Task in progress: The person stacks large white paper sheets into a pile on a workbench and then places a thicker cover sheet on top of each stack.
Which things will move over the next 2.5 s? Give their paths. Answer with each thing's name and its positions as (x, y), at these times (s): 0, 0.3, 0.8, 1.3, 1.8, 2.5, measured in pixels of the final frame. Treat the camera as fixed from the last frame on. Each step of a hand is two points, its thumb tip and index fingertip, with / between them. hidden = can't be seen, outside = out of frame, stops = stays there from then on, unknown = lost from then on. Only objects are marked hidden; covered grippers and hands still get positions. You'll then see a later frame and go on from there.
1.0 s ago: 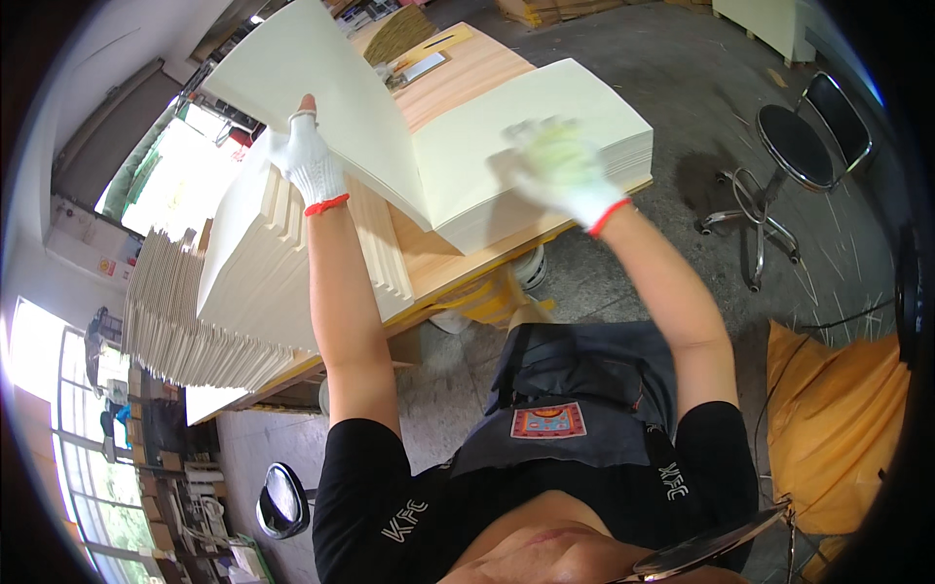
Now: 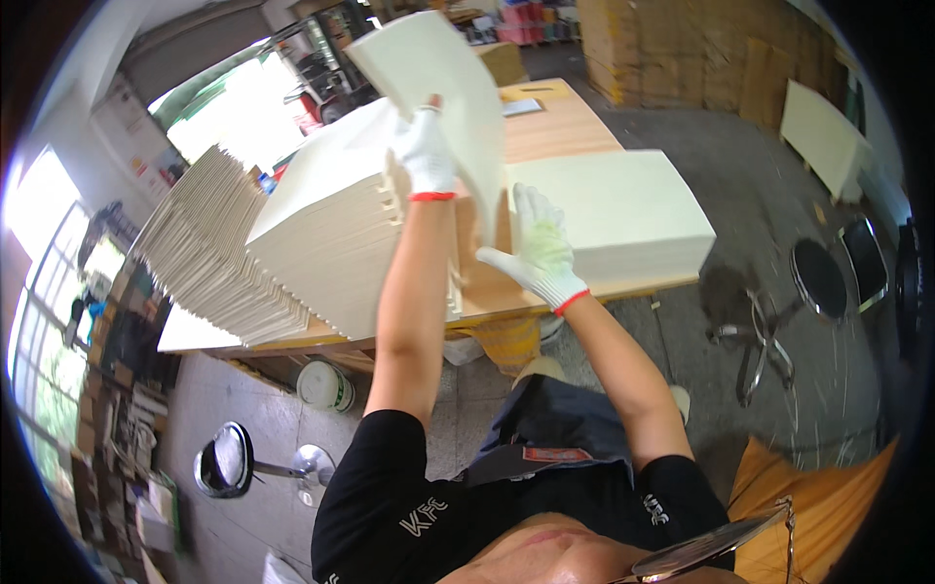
bundle of white paper sheets: (456, 114) (455, 93) (543, 29) (304, 88) (310, 172) (311, 172)
left hand: (430, 97)/(418, 86) (452, 93)/(443, 83) (461, 90)/(394, 13) (217, 152)/(221, 145) (271, 235)/(269, 209) (269, 246)/(257, 233)
right hand: (484, 254)/(522, 186) (501, 219)/(523, 168) (598, 116)/(614, 72) (358, 60)/(366, 66) (373, 188)/(385, 146) (382, 184)/(381, 166)

